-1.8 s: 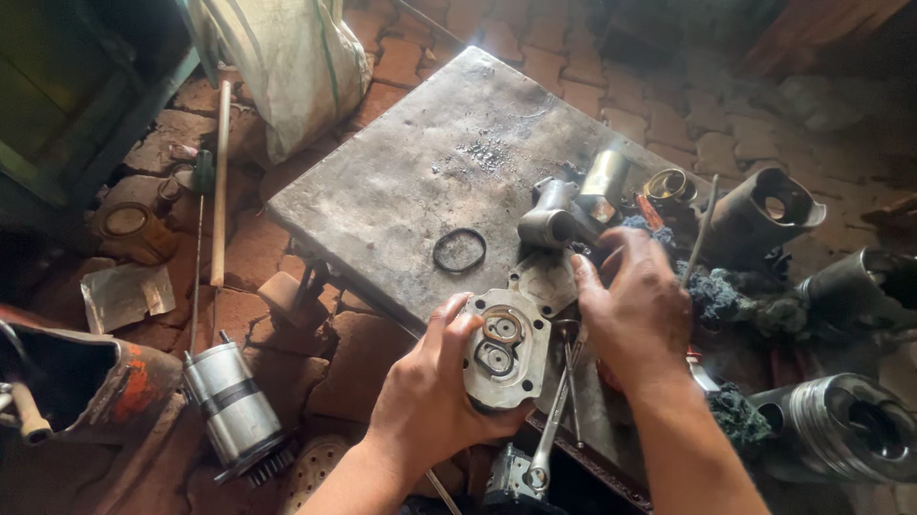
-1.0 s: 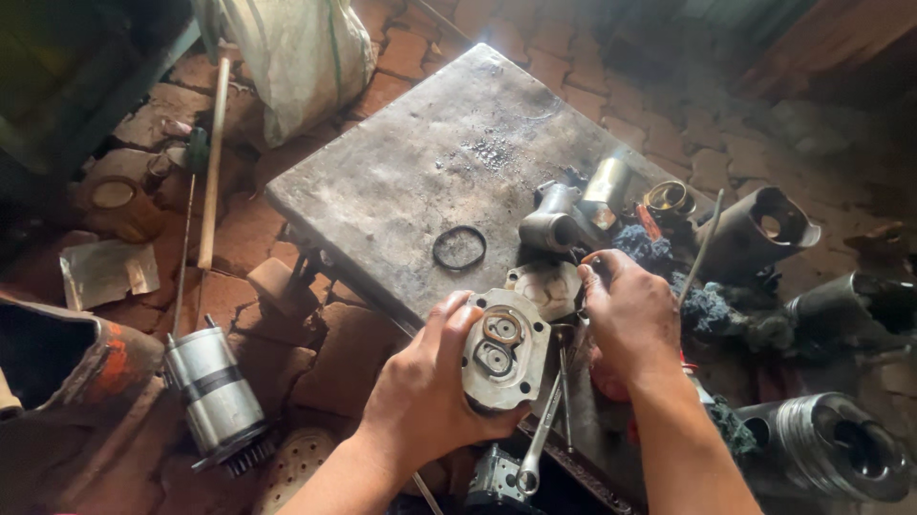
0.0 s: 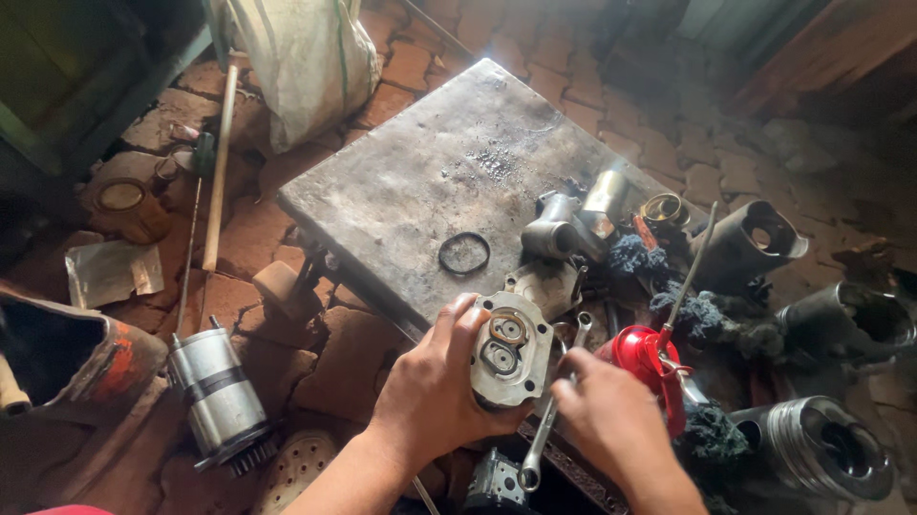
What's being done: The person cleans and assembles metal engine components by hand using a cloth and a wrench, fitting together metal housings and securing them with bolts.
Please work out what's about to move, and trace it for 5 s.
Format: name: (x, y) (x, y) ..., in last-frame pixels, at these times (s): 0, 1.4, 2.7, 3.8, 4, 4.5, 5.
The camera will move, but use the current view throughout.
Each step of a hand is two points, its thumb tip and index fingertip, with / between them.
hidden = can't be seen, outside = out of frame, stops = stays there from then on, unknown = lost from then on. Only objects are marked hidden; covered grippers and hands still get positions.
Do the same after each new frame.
steel engine valve: (562, 358) (564, 320) (620, 324) (577, 313) (570, 309) (558, 344) (574, 320)
right hand: (562, 385)/(568, 369) (549, 316)/(539, 325) (585, 301)/(564, 309) (534, 319)/(536, 332) (524, 319)/(531, 326) (617, 346)/(613, 326) (575, 320)/(568, 316)

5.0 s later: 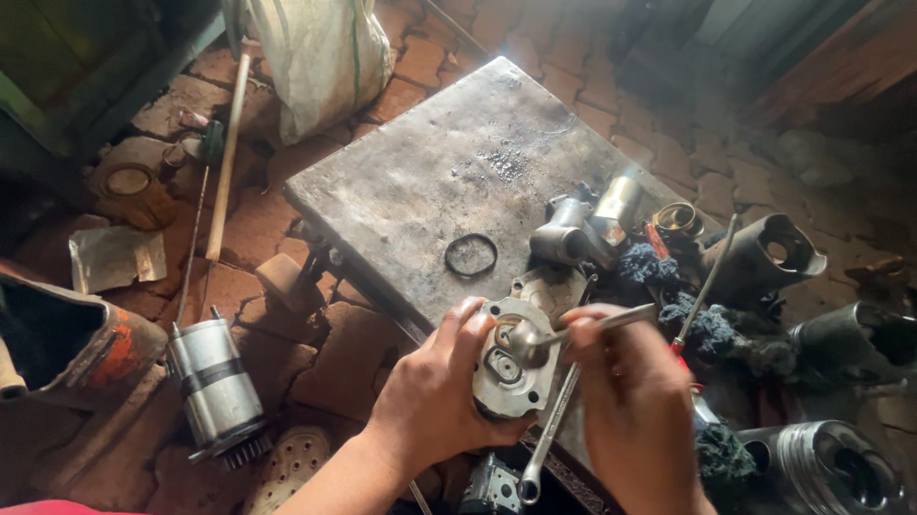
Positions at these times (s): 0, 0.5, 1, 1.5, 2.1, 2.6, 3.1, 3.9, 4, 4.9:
steel engine valve: (580, 330) (564, 285) (573, 310) (562, 301) (607, 296) (560, 306) (536, 313) (589, 342) (583, 342) hidden
right hand: (581, 329)/(573, 325) (543, 300)/(542, 292) (536, 323)/(537, 309) (525, 314)/(526, 310) (566, 301)/(564, 299) (529, 315)/(534, 317) (508, 327)/(510, 324) (561, 351)/(560, 351) (561, 349)/(560, 346) (478, 222)/(486, 214)

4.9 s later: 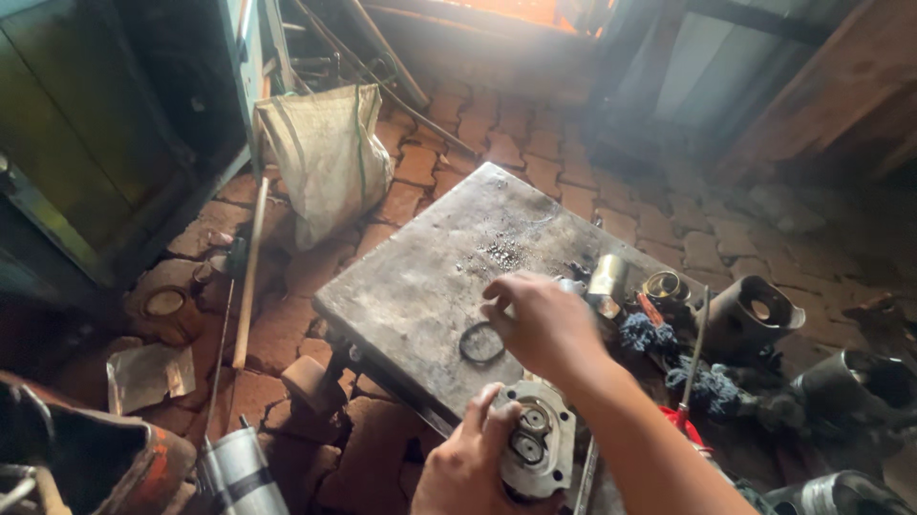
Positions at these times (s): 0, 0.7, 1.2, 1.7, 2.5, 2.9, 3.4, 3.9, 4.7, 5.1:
black rubber seal ring: (483, 342) (553, 343) (529, 432) (531, 430) (526, 424) (522, 425) (530, 413) (522, 423) stops
left hand: (555, 497)/(515, 404) (555, 491)/(493, 387) (551, 499)/(508, 392) (547, 481)/(509, 393) (531, 473)/(513, 393) (528, 481)/(497, 377) (509, 461)/(504, 392) (527, 481)/(505, 389) (526, 477)/(509, 396) (541, 490)/(509, 397)
right hand: (489, 313)/(494, 304) (559, 353)/(561, 337) (534, 448)/(547, 432) (517, 460)/(534, 450) (506, 477)/(528, 424) (502, 478)/(524, 423) (503, 499)/(511, 451) (497, 477)/(517, 425) (487, 511)/(521, 411) (514, 471)/(547, 398)

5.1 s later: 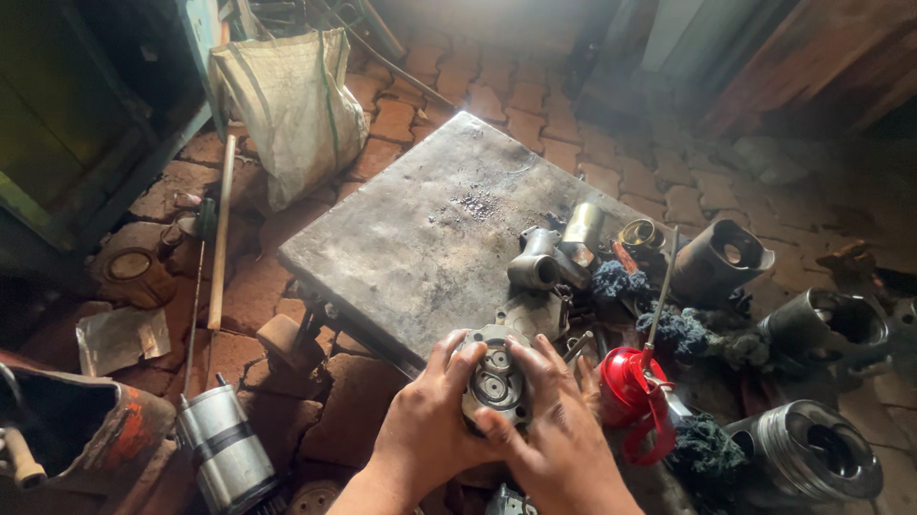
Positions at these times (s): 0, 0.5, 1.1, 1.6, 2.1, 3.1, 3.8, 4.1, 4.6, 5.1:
black rubber seal ring: (494, 373) (497, 376) (499, 372) (500, 369) (501, 368) (497, 374) (503, 383) (514, 382) (517, 384) (502, 375)
left hand: (509, 431)/(478, 343) (516, 437)/(479, 341) (515, 437)/(481, 340) (498, 411)/(481, 338) (492, 405)/(483, 337) (519, 428)/(481, 340) (498, 402)/(481, 345) (512, 427)/(479, 352) (516, 425)/(481, 355) (524, 432)/(478, 350)
right hand: (481, 413)/(516, 343) (505, 431)/(533, 382) (490, 499)/(524, 413) outside/(499, 434) (441, 500)/(488, 432) (482, 448)/(525, 389) (467, 433)/(502, 372) (468, 500)/(499, 410) (483, 458)/(513, 382) (508, 411)/(539, 372)

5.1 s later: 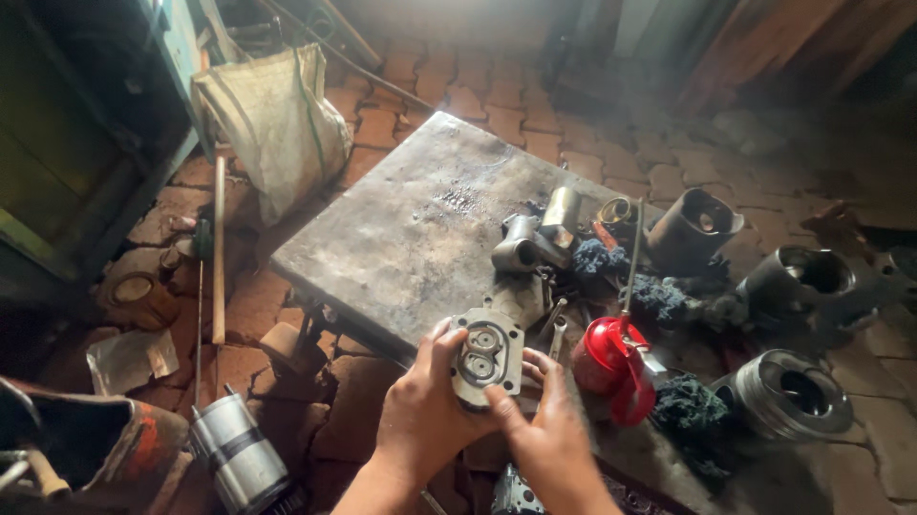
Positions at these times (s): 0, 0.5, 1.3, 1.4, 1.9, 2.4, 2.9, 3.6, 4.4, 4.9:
metal gear pump housing: (484, 358) (450, 341) (440, 335) (443, 326) (442, 331) (440, 336) (439, 341) (442, 339) (458, 349) (459, 343)
black rubber seal ring: (483, 353) (448, 337) (441, 330) (445, 321) (443, 326) (441, 332) (439, 337) (444, 333) (458, 344) (460, 339)
metal pump cover plate: (517, 300) (517, 300) (517, 300) (517, 300) (518, 298) (518, 297) (519, 295) (614, 302) (588, 320) (581, 330)
left hand: (507, 405)/(457, 331) (459, 379)/(404, 306) (474, 381)/(398, 299) (466, 372)/(400, 304) (317, 228)/(320, 227) (345, 242)/(337, 225) (471, 377)/(407, 314) (477, 382)/(404, 309) (478, 405)/(420, 308) (482, 399)/(428, 311)
right hand: (490, 387)/(520, 350) (432, 388)/(497, 326) (589, 304)/(605, 294) (557, 310)/(560, 307) (506, 264)/(507, 259) (519, 256)/(526, 250) (538, 311)/(548, 297) (638, 307)/(614, 307) (610, 316)/(595, 315) (599, 325)/(592, 324)

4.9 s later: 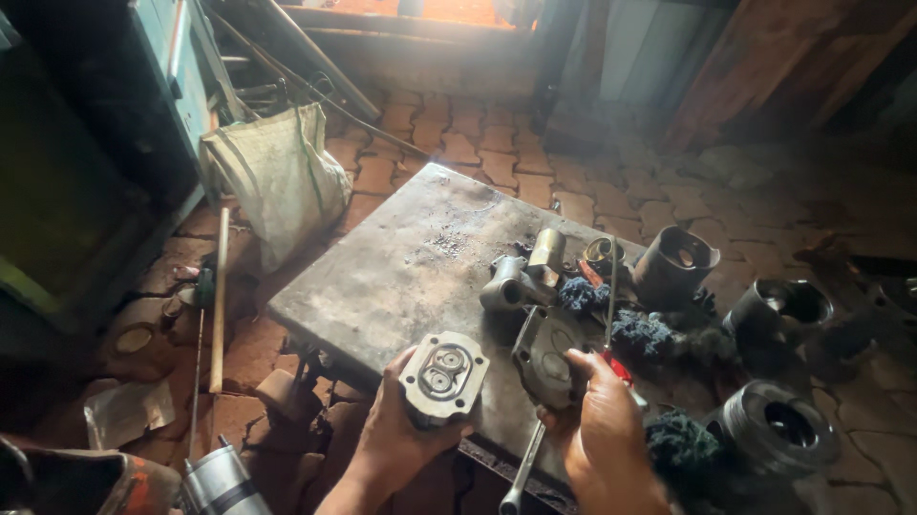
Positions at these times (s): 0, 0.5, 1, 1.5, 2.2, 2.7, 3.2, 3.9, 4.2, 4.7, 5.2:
metal gear pump housing: (443, 376) (442, 378) (444, 379) (440, 381) (442, 382) (436, 382) (422, 390) (427, 392) (435, 390) stops
black rubber seal ring: (444, 372) (442, 373) (444, 375) (441, 377) (443, 378) (437, 378) (423, 388) (429, 389) (437, 387) stops
metal pump cover plate: (550, 358) (545, 363) (554, 367) (540, 410) outside (664, 481) (664, 481) (664, 481) (664, 481) hidden hidden
blue cotton waste rag: (583, 295) (583, 295) (583, 295) (583, 295) (583, 295) (583, 295) (583, 295) (684, 276) (665, 472) (650, 489) (677, 494)
left hand: (466, 431)/(413, 346) (469, 431)/(409, 349) (469, 436)/(407, 343) (473, 428)/(413, 350) (475, 434)/(406, 351) (470, 435)/(405, 356) (440, 415)/(405, 360) (444, 411)/(409, 363) (474, 434)/(410, 361) stops
right hand: (575, 353)/(569, 352) (576, 356)/(564, 355) (596, 358)/(571, 355) (578, 393)/(581, 376) outside/(643, 486) (668, 501)/(686, 471) (644, 306)/(649, 286) (725, 283)/(719, 280) (663, 505)/(655, 465) (624, 511)/(655, 474) outside/(664, 512)

